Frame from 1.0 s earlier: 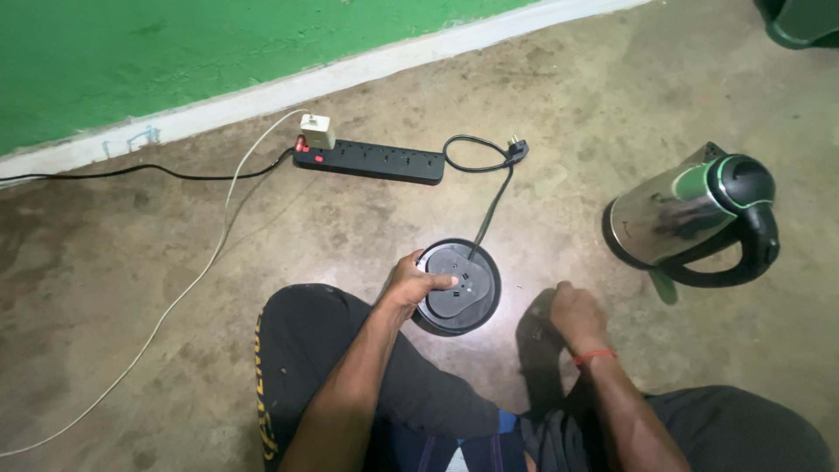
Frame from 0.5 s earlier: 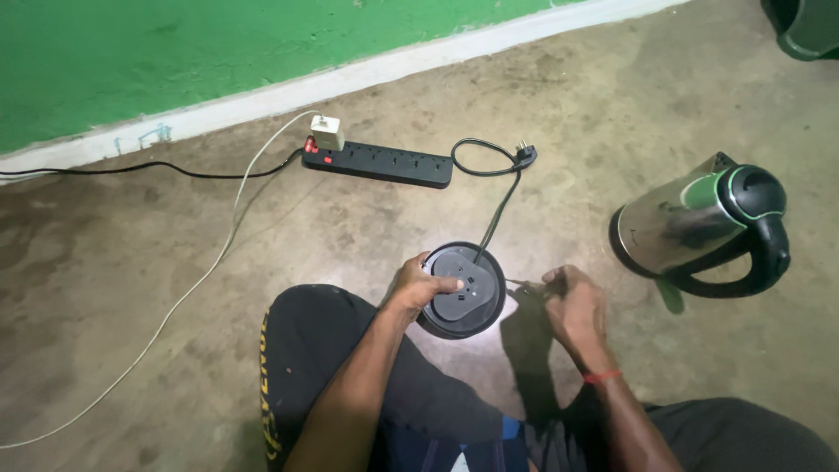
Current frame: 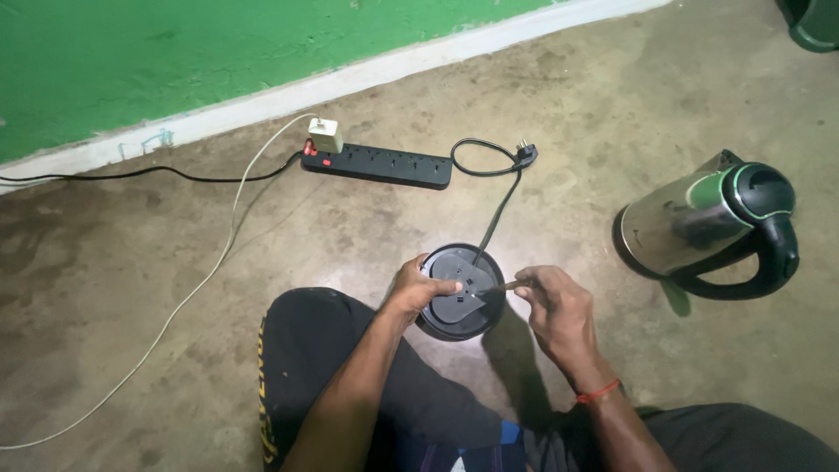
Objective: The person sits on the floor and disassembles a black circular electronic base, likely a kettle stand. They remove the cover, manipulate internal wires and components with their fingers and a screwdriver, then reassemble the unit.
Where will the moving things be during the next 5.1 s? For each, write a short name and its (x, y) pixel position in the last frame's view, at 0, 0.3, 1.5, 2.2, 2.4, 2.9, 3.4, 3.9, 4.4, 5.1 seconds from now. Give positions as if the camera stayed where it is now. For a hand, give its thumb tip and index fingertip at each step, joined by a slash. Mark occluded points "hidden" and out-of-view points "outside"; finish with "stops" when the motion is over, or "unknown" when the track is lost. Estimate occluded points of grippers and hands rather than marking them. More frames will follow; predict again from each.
small screwdriver: (509, 286) (501, 289) (498, 291) (495, 293) (493, 293) (491, 296) (491, 301) stops
right hand: (520, 284)/(524, 274) (509, 288)/(513, 277) (504, 291)/(507, 280) (509, 300)/(505, 284) (509, 297)/(500, 288) (507, 296)/(505, 291) (494, 299)/(509, 304) (499, 304)/(504, 307) (494, 307)/(497, 307) (491, 307)/(498, 308)

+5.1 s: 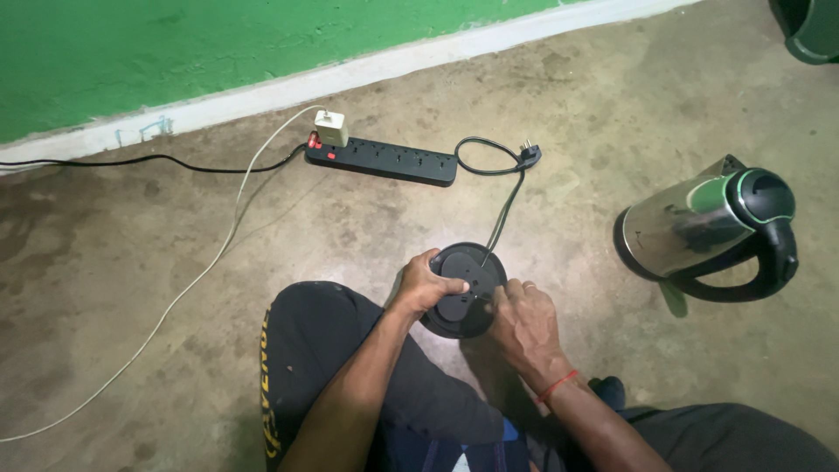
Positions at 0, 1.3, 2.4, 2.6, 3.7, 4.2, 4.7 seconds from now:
small screwdriver: (490, 300) (486, 301) (487, 303) (488, 298) (546, 294) hidden hidden
right hand: (494, 305)/(501, 305) (488, 300)/(501, 299) (489, 304)/(501, 308) (493, 309)/(497, 304) (542, 301)/(557, 296) (524, 292)/(523, 289) (519, 294)/(520, 289)

